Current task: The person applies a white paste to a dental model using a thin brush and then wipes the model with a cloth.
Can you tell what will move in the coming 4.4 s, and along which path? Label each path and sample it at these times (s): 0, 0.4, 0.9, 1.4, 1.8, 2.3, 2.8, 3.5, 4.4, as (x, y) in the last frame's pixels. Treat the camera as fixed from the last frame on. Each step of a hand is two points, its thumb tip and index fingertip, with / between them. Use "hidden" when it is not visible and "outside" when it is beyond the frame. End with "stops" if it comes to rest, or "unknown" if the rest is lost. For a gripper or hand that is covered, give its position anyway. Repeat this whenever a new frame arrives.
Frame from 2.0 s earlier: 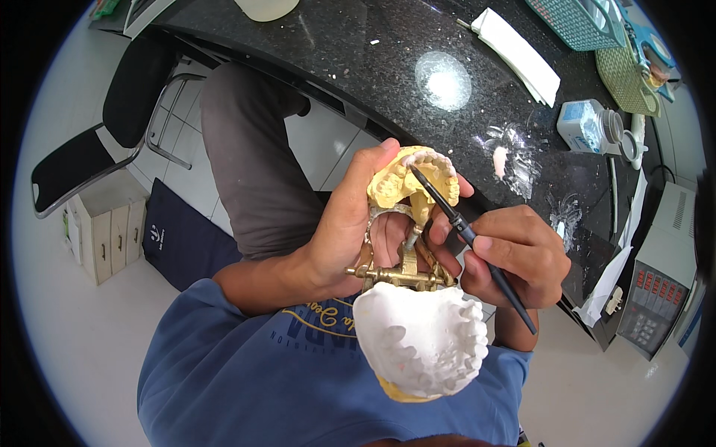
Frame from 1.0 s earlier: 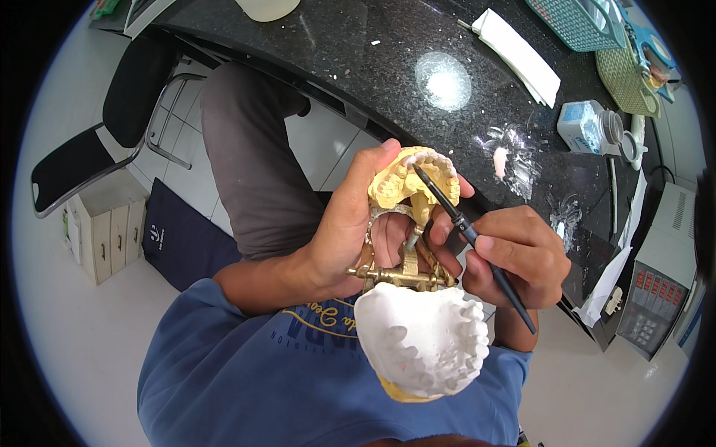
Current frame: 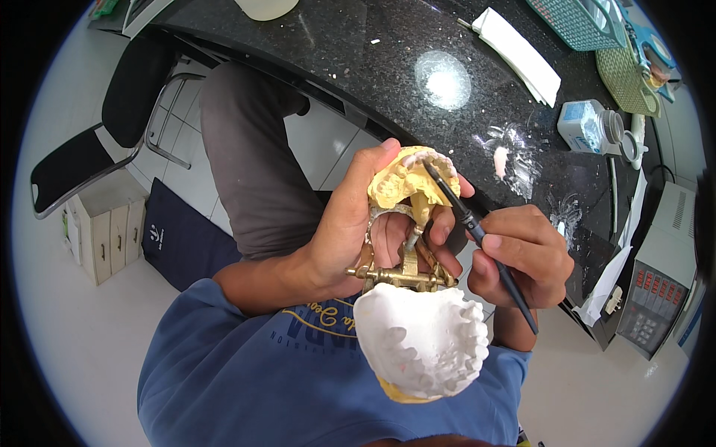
dental models on brass articulator: (411, 275) (406, 276) (406, 278) (411, 277) (417, 278) (421, 276) stops
thin dark brush: (479, 236) (571, 237) (566, 230) (565, 232) (559, 230) (488, 245) (488, 238) stops
right hand: (458, 245)/(487, 236) (545, 242)/(572, 216) (553, 213)/(561, 207) (551, 217)/(558, 212) (547, 217)/(554, 211) (474, 251)/(497, 247) (477, 248)/(498, 236) (472, 243)/(498, 237) (470, 242)/(496, 238)

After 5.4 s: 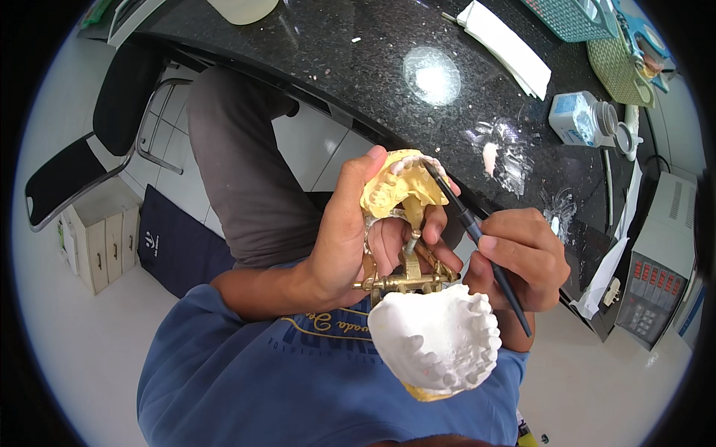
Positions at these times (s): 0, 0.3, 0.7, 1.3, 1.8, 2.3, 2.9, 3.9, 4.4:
dental models on brass articulator: (413, 279) (409, 279) (420, 279) (424, 279) (430, 279) (419, 278) stops
thin dark brush: (479, 237) (569, 227) (560, 226) (559, 226) (542, 246) (498, 244) (487, 243) stops
left hand: (372, 142)/(450, 187) (369, 144)/(454, 190) (364, 151)/(455, 185) (361, 153)/(456, 184) (365, 153)/(454, 187) (365, 147)/(451, 188) stops
right hand: (464, 243)/(490, 238) (553, 234)/(571, 208) (538, 211)/(551, 203) (537, 209)/(549, 204) (521, 245)/(539, 230) (481, 256)/(510, 252) (471, 247)/(498, 243) stops

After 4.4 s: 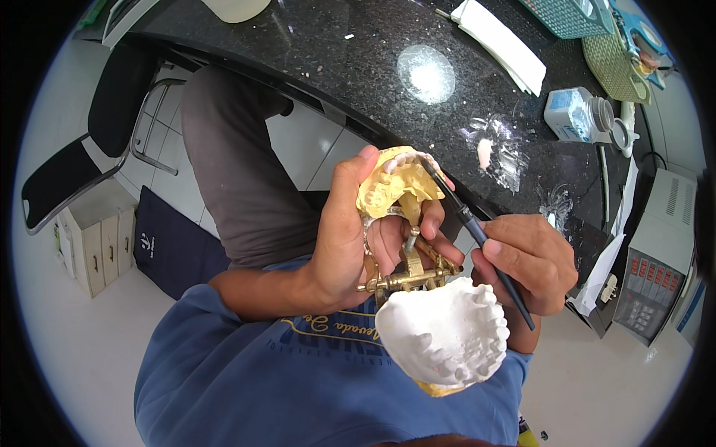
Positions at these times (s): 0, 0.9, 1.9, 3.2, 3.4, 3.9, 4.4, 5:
thin dark brush: (482, 238) (549, 241) (552, 233) (485, 238) stops
right hand: (463, 246)/(492, 238) (530, 255)/(549, 232) (541, 217)/(545, 211) (467, 250)/(494, 241) (472, 251)/(498, 243) (473, 250)/(499, 241) (473, 248)/(498, 242) (478, 251)/(504, 246)

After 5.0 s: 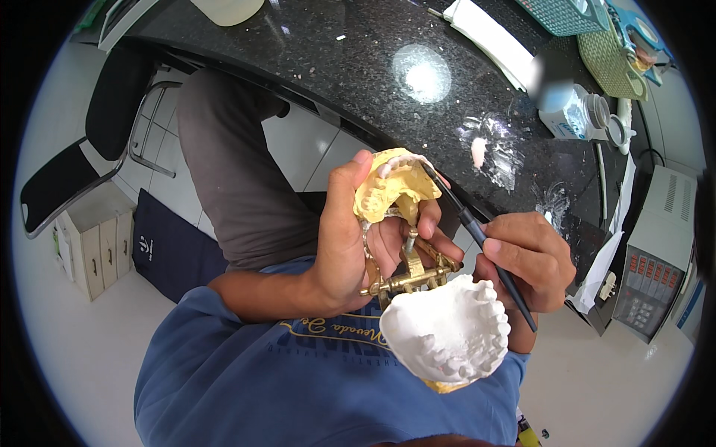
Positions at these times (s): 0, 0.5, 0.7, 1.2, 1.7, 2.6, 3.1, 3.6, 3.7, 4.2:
dental models on brass articulator: (417, 277) (390, 268) (368, 267) (331, 241) (363, 248) (388, 252) (389, 252) (374, 254) (371, 253) (353, 254)
thin dark brush: (481, 238) hidden hidden hidden (651, 115) (539, 221) (540, 221) (505, 221) (481, 218) (460, 224)
left hand: (354, 148)/(442, 185) (341, 149)/(425, 184) (316, 150)/(403, 177) (264, 137)/(348, 147) (285, 127)/(394, 147) (287, 132)/(407, 144) (303, 132)/(403, 147) (290, 124)/(399, 152) (294, 122)/(398, 155) (307, 105)/(391, 170)

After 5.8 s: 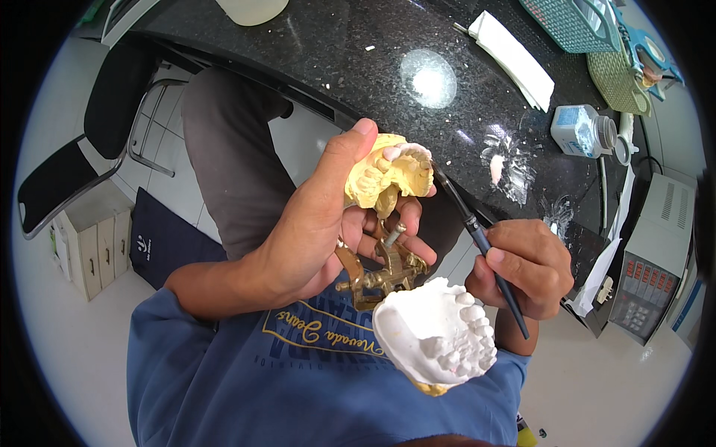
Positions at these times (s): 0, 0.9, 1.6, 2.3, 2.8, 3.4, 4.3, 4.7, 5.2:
dental models on brass articulator: (396, 272) (397, 273) (396, 272) (380, 276) (412, 273) stops
thin dark brush: (484, 244) (485, 242) (493, 242) (572, 243) (557, 235) (559, 235) (507, 243) (501, 241) (500, 241)
left hand: (354, 119)/(427, 190) (355, 120)/(428, 190) (357, 118)/(429, 191) (350, 124)/(433, 188) (356, 138)/(451, 173) (351, 133)/(448, 171) (365, 127)/(440, 184) stops
right hand: (467, 245)/(493, 246) (464, 249)/(495, 246) (468, 250)/(503, 247) (563, 228)/(571, 219) (541, 222)/(548, 214) (541, 222)/(548, 214) (489, 247)/(513, 242) (483, 245)/(508, 241) (483, 247)/(506, 242)

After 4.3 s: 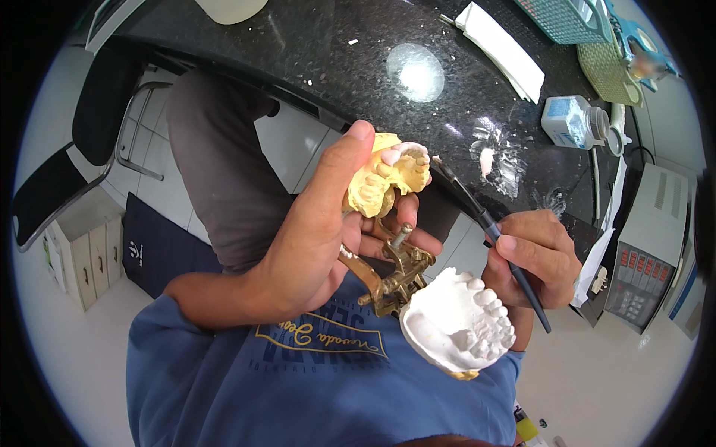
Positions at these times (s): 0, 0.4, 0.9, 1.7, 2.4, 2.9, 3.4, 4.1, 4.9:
thin dark brush: (496, 237) (489, 235) (488, 235) (487, 238) (485, 236) (491, 236) (497, 236) (483, 232) (481, 231)

